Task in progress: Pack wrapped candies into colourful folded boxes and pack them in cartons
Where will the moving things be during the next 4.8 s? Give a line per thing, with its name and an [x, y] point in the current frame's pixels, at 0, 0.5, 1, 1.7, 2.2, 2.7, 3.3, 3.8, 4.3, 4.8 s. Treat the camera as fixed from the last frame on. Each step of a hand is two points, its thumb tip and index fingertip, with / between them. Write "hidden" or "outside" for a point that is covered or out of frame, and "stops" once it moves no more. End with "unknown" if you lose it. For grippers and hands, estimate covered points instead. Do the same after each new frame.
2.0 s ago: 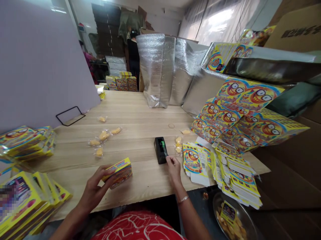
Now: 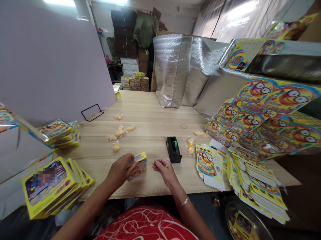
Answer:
yellow cartoon candy box: [137, 167] [136, 168] [139, 164] [136, 167] [136, 167] [136, 166] [136, 167] [131, 172] [116, 178] [35, 187]
left hand: [136, 162]/[135, 162] [134, 162]/[136, 163] [138, 169]/[142, 171] [114, 177]/[103, 189] [127, 169]/[116, 172] [129, 166]/[124, 167] [129, 167]/[124, 169] [122, 168]/[114, 171] [101, 198]/[92, 212] unknown
right hand: [155, 161]/[154, 164] [142, 163]/[141, 164] [141, 168]/[139, 170] [181, 155]/[180, 155] unknown

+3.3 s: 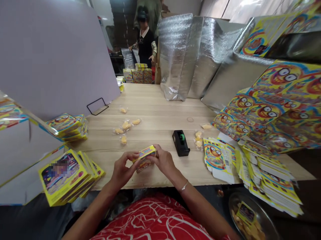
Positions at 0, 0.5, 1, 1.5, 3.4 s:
yellow cartoon candy box: [145, 159] [140, 165] [127, 170] [51, 177] hidden
left hand: [138, 159]/[134, 161] [131, 160]/[124, 163] [114, 189]/[106, 202] unknown
right hand: [147, 156]/[150, 147] [148, 161]/[146, 157] [132, 169]/[133, 162] [82, 167]/[70, 170] [211, 157]/[211, 155]

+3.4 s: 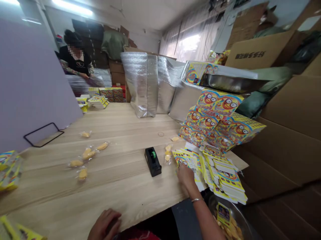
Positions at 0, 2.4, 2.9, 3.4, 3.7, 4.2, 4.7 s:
yellow cartoon candy box: [185, 163] [61, 228] outside outside [97, 229] [95, 198] [93, 199]
left hand: [121, 222]/[123, 219] [62, 228]/[71, 208] [64, 223]/[72, 215] [79, 230]/[91, 215] [86, 197]/[91, 188] [86, 200]/[88, 193] [86, 199]/[86, 198]

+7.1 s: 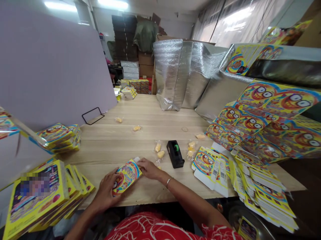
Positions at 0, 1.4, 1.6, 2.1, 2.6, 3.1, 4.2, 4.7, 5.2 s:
yellow cartoon candy box: [127, 176] [130, 179] [130, 178] [130, 179] [130, 179] [129, 180] [132, 183] [113, 188] [124, 184]
wrapped yellow candy: [160, 155] [160, 155] [161, 173] [148, 170] [147, 171] hidden hidden hidden hidden
wrapped yellow candy: hidden [142, 166] [143, 166] [143, 166] [143, 166] [143, 166] hidden [157, 166] [156, 167]
left hand: [120, 192]/[121, 180] [125, 191]/[128, 174] [125, 191]/[128, 174] [125, 192]/[128, 174] [124, 192]/[128, 174] [124, 192]/[128, 175] [123, 197]/[126, 173] [115, 204]/[102, 178] unknown
right hand: [140, 168]/[135, 167] [146, 166]/[141, 164] [162, 174]/[159, 171] [149, 173]/[146, 174] [147, 178]/[146, 176] [144, 174]/[143, 177] [144, 171]/[142, 169] [161, 164]/[161, 164] [161, 165]/[160, 164]

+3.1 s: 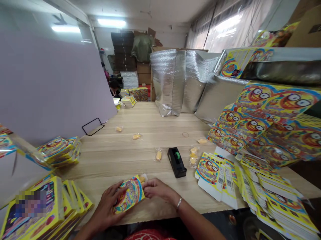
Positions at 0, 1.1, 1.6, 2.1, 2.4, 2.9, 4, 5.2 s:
yellow cartoon candy box: [129, 194] [131, 197] [111, 205] [123, 199] [129, 196] stops
wrapped yellow candy: [142, 179] hidden [158, 176] [157, 178] [158, 174] hidden hidden hidden
left hand: [123, 208]/[128, 188] [123, 214]/[125, 186] [113, 223]/[99, 194] unknown
right hand: [144, 186]/[143, 189] [144, 183]/[142, 181] [162, 173]/[162, 174] [162, 175]/[161, 174] [162, 172]/[161, 172] [141, 185]/[140, 189] [149, 197]/[148, 196] [145, 188]/[141, 190]

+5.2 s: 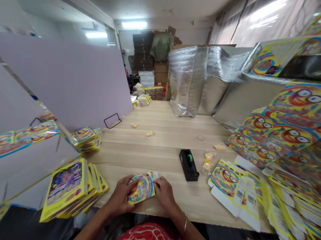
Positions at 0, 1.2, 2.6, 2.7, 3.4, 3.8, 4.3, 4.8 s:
yellow cartoon candy box: [141, 188] [130, 215] [146, 176] [147, 177] [146, 177] [144, 179] [144, 178] [132, 176]
left hand: [131, 205]/[141, 179] [124, 184]/[128, 173] [136, 177]/[138, 173] [138, 177]/[140, 174] [141, 176]/[141, 176] [141, 178]/[141, 177] [140, 179]/[142, 177] [125, 178]/[119, 171]
right hand: [155, 184]/[151, 184] [149, 183]/[147, 176] [193, 173]/[189, 171] [200, 170]/[197, 172] [193, 180]/[193, 184] [152, 175]/[156, 164] [149, 175]/[150, 169] [218, 177]/[230, 178]

